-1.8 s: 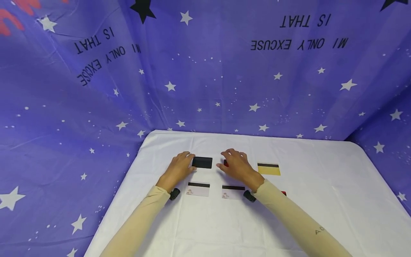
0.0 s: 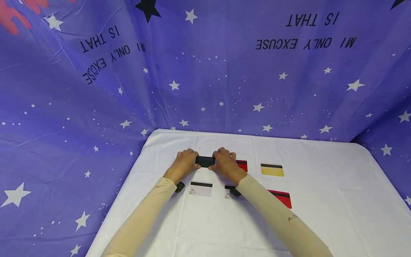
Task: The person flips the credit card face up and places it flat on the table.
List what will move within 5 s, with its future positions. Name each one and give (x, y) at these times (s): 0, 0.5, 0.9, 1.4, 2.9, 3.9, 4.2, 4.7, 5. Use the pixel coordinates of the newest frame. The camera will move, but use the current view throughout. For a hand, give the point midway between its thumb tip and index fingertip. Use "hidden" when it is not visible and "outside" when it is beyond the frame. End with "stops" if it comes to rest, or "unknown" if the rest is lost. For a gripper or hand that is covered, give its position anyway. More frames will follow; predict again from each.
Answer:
black credit card: (205, 161) (205, 162) (205, 162) (206, 162) (204, 163) (206, 148) (204, 150) (207, 147) (207, 150)
left hand: (198, 162) (198, 162) (199, 162) (202, 159) (202, 157) (203, 152) (204, 153) (201, 155) (199, 156)
right hand: (210, 163) (210, 163) (210, 163) (210, 163) (203, 164) (204, 150) (203, 149) (205, 148) (208, 149)

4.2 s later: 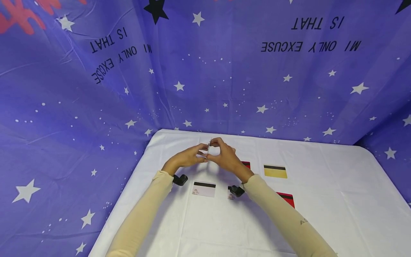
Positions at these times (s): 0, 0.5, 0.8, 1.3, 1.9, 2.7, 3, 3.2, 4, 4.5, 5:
black credit card: (208, 151) (211, 148) (211, 151) (211, 158) (211, 160) stops
left hand: (207, 154) (205, 156) (202, 156) (200, 159) (200, 161) (199, 163) (199, 164) (199, 164) (199, 164) (212, 160) (225, 164)
right hand: (207, 149) (209, 149) (212, 149) (214, 157) (214, 162) (213, 165) (213, 165) (213, 165) (216, 164) (225, 163) (239, 162)

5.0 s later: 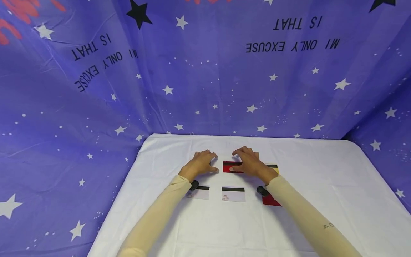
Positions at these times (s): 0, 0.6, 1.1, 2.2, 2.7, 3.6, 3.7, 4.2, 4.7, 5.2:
red VIP card: (232, 167) (232, 167) (237, 167) (239, 168) stops
left hand: (217, 165) (222, 167) (225, 167) (225, 168) (225, 167) (231, 162) stops
right hand: (231, 162) (234, 165) (239, 167) (240, 168) (239, 167) (240, 167) (240, 166) (240, 166) (239, 167) (234, 166)

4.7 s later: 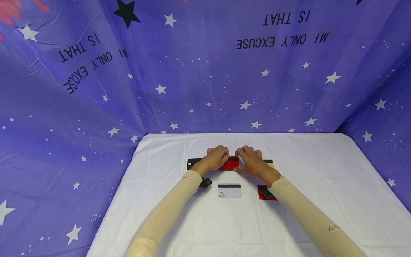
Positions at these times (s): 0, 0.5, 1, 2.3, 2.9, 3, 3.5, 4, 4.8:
red VIP card: (230, 163) (231, 162) (231, 159) (230, 156) (234, 155) (233, 155) (232, 160) (230, 162) (228, 164)
left hand: (228, 158) (228, 158) (226, 152) (229, 158) (225, 159) (225, 160) (222, 162) (221, 164) (220, 165)
right hand: (234, 163) (229, 163) (229, 159) (230, 155) (235, 152) (235, 153) (235, 158) (235, 162) (233, 164)

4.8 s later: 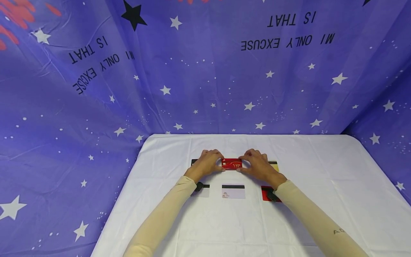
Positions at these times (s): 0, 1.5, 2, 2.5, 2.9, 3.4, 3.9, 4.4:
left hand: (224, 165) (223, 166) (226, 165) (244, 163) (256, 163) (258, 166) stops
right hand: (237, 165) (238, 165) (239, 165) (255, 161) (269, 162) (274, 166) stops

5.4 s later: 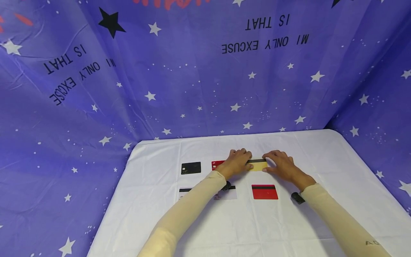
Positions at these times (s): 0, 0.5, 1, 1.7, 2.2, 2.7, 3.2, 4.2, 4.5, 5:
gold credit card: (257, 165) (257, 165) (258, 165) (253, 163) (256, 161) (258, 156) (258, 155) (254, 158) (254, 163) (255, 163)
left hand: (251, 164) (255, 159) (256, 159) (253, 158) (250, 147) (257, 160) (258, 160) (249, 162) (249, 165) (248, 167)
right hand: (263, 164) (264, 164) (264, 164) (257, 163) (259, 161) (260, 154) (260, 155) (262, 156) (263, 160) (262, 163)

